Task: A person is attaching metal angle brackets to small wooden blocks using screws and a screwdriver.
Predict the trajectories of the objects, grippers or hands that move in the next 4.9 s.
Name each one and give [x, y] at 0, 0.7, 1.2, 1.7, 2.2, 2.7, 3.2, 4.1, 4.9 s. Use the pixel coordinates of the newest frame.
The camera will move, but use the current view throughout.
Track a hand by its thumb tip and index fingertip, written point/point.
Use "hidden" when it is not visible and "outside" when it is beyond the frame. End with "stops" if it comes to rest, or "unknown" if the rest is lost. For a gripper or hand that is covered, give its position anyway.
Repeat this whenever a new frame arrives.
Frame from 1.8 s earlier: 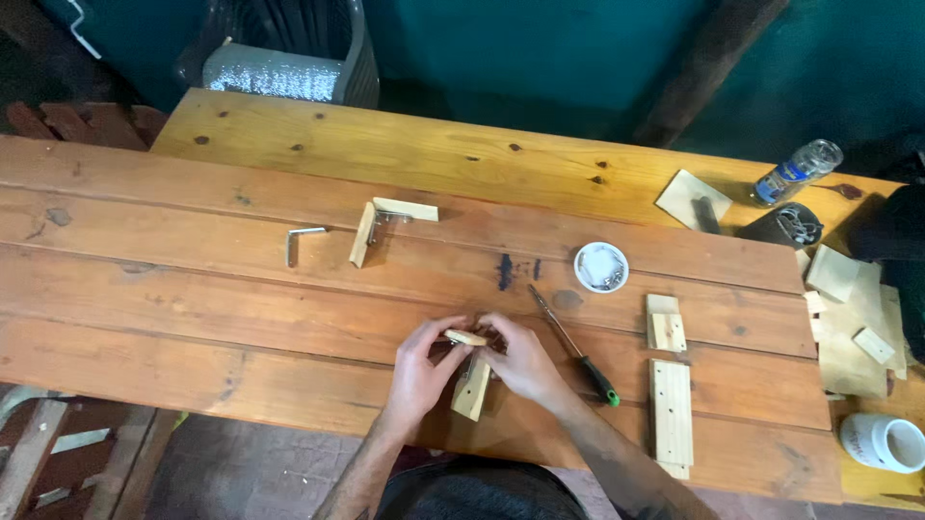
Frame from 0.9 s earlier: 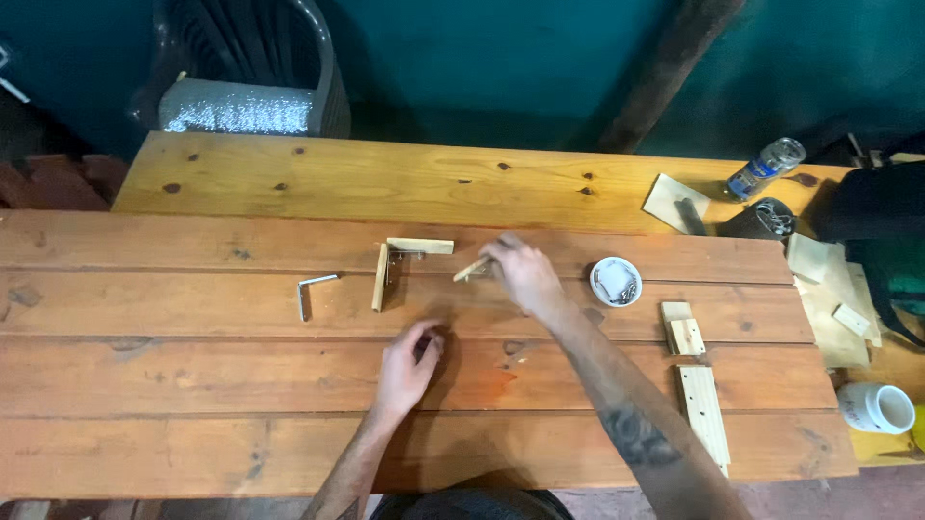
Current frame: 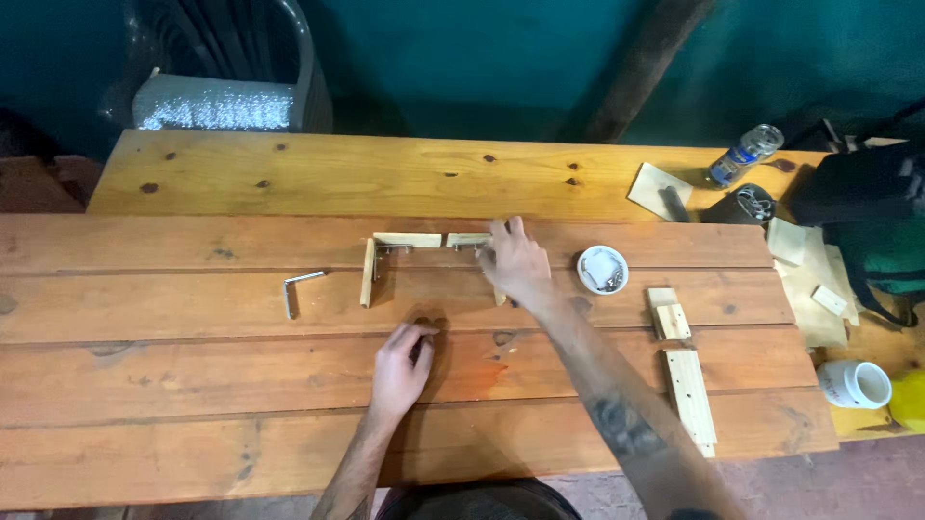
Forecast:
small square wooden block: [671, 321] [677, 332] [490, 355] [457, 352] [452, 354] [447, 352] [471, 368] stops
metal angle bracket: [291, 285] [291, 285] [291, 285] [291, 285] [291, 282] [247, 291] [467, 361] [480, 356] [479, 356]
left hand: [427, 340]/[438, 335] [432, 338]/[441, 335] [430, 337]/[439, 335] [340, 344]/[353, 338] [286, 287]/[290, 282] [248, 278]/[250, 272] [462, 345]/[462, 335] [477, 341]/[478, 337] [477, 343]/[478, 335]
right hand: [484, 261]/[490, 239] [658, 335]/[684, 320] [496, 376]/[500, 356] [465, 371]/[466, 352] [462, 373]/[457, 351] [453, 371]/[454, 355] [504, 370]/[495, 363] [484, 378]/[486, 374] [484, 380]/[490, 374]

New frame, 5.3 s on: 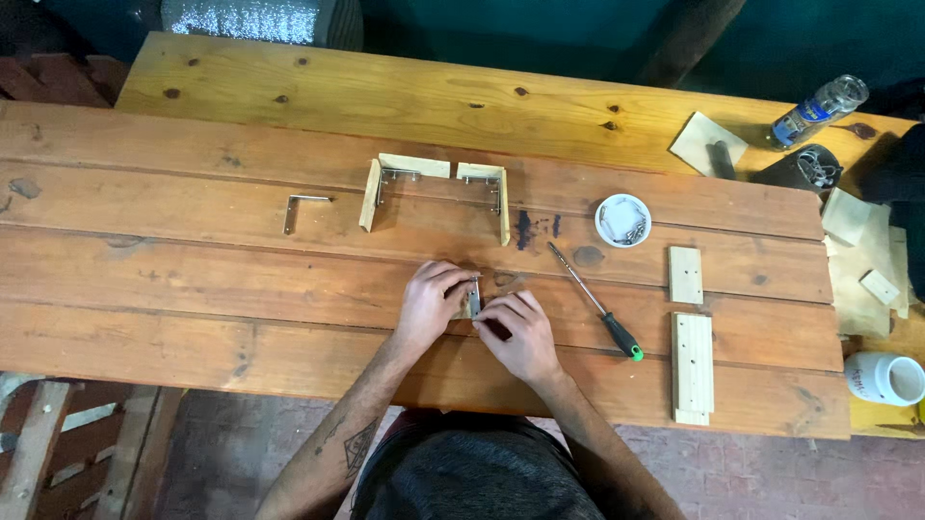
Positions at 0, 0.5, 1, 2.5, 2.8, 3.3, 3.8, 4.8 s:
left hand: [474, 285]/[476, 278] [475, 284]/[478, 278] [473, 286]/[476, 278] [431, 284]/[442, 278] [432, 284]/[443, 279] [446, 292]/[451, 286] [462, 304]/[464, 297] [470, 304]/[471, 295]
right hand: [477, 320]/[478, 321] [476, 321]/[478, 322] [476, 321]/[477, 322] [643, 223]/[643, 212] [640, 223]/[639, 217] [620, 228]/[614, 222] [487, 300]/[483, 289] [481, 302]/[483, 293]

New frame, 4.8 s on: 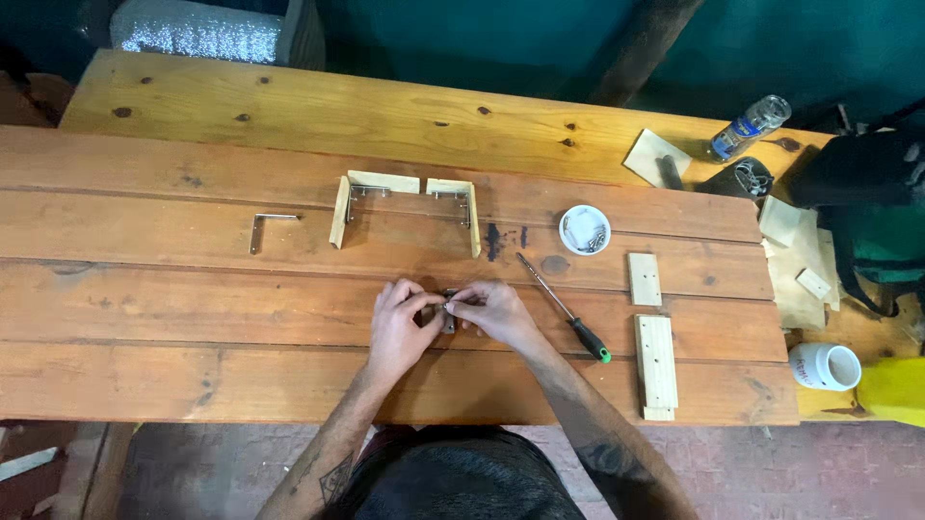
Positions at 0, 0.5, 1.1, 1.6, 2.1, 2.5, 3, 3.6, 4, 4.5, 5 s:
black and green screwdriver: [571, 318] [568, 315] [525, 278] [485, 278] [465, 289] [476, 278] [484, 279] [481, 270] [487, 269] [491, 269] [503, 264]
right hand: [453, 311]/[454, 302] [563, 347]/[576, 308] [564, 272]/[575, 230] [510, 274]/[485, 239] [470, 292]/[446, 270] [463, 290]/[477, 269] [474, 288]/[495, 260] [481, 280]/[486, 246] [473, 277]/[494, 255] [505, 265]/[497, 246] [517, 255]/[530, 236]

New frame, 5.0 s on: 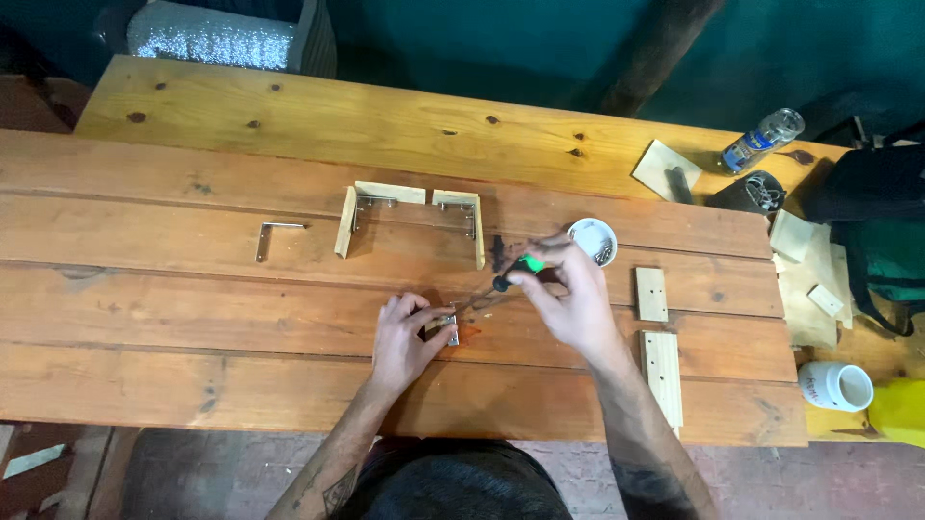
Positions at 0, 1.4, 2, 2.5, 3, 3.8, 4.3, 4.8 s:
black and green screwdriver: [506, 279] [459, 285] [465, 272] [479, 281] [473, 276] [464, 280] [480, 273] [473, 279]
right hand: [519, 272]/[532, 252] [440, 287]/[466, 273] [467, 271]/[462, 253] [458, 282]/[484, 263] [475, 283]/[466, 261] [483, 281]/[460, 264] [468, 276]/[487, 260] [477, 283]/[475, 259]

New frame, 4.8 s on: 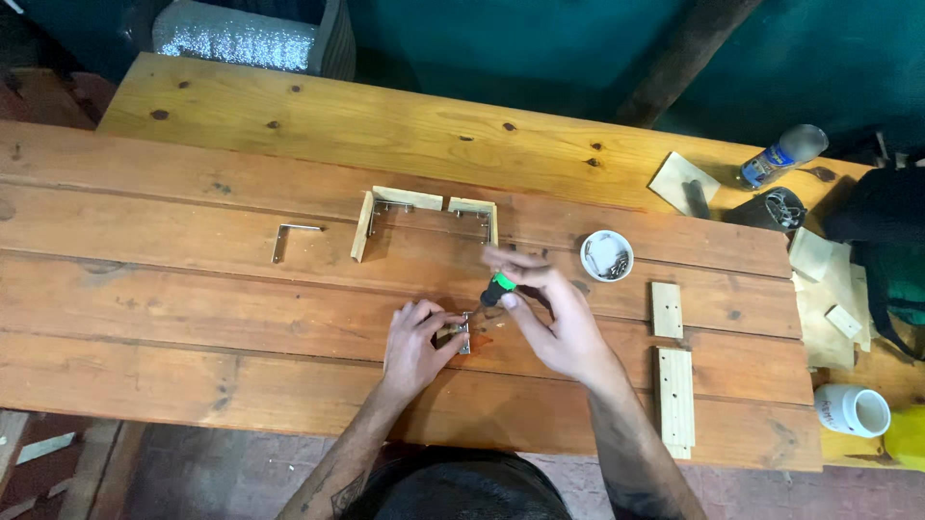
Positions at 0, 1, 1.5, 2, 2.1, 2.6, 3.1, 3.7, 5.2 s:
black and green screwdriver: hidden hidden hidden hidden [540, 383] [608, 330] [583, 349] [579, 353] [582, 364]
left hand: [464, 335]/[460, 324] [459, 361]/[458, 318] [462, 352]/[454, 335] stops
right hand: [496, 295]/[495, 271] [506, 304]/[506, 284] [510, 307]/[510, 284] [509, 306]/[512, 284] [524, 309]/[528, 284] [641, 339]/[653, 323] [585, 370]/[585, 347] [579, 361]/[580, 349] [481, 350]/[482, 344]

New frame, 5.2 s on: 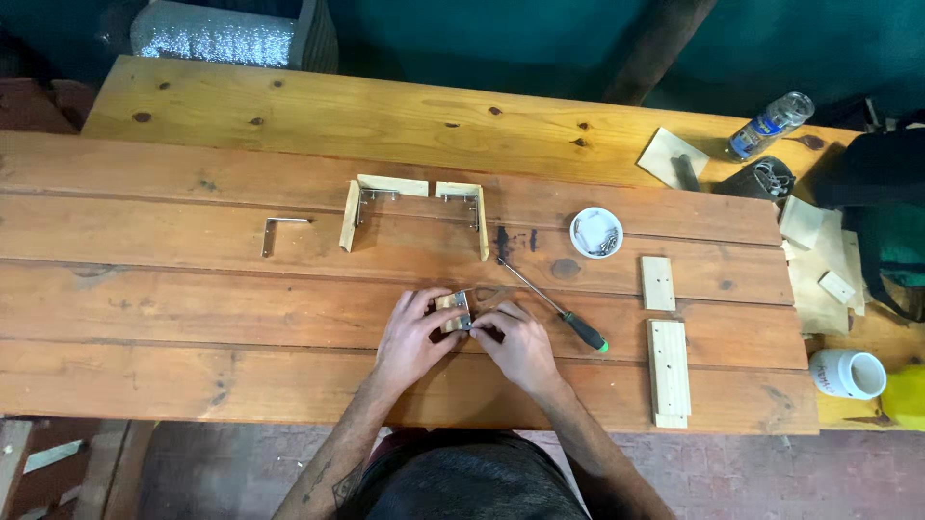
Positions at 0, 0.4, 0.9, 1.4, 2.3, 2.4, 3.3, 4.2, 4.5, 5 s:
right hand: [476, 331]/[476, 326] [475, 331]/[477, 327] [474, 331]/[476, 327] [541, 283]/[537, 279] [602, 228]/[600, 226] [590, 224]/[588, 220] [472, 327]/[467, 316] [477, 328]/[474, 324] [538, 320]/[541, 297] [585, 339]/[580, 305]

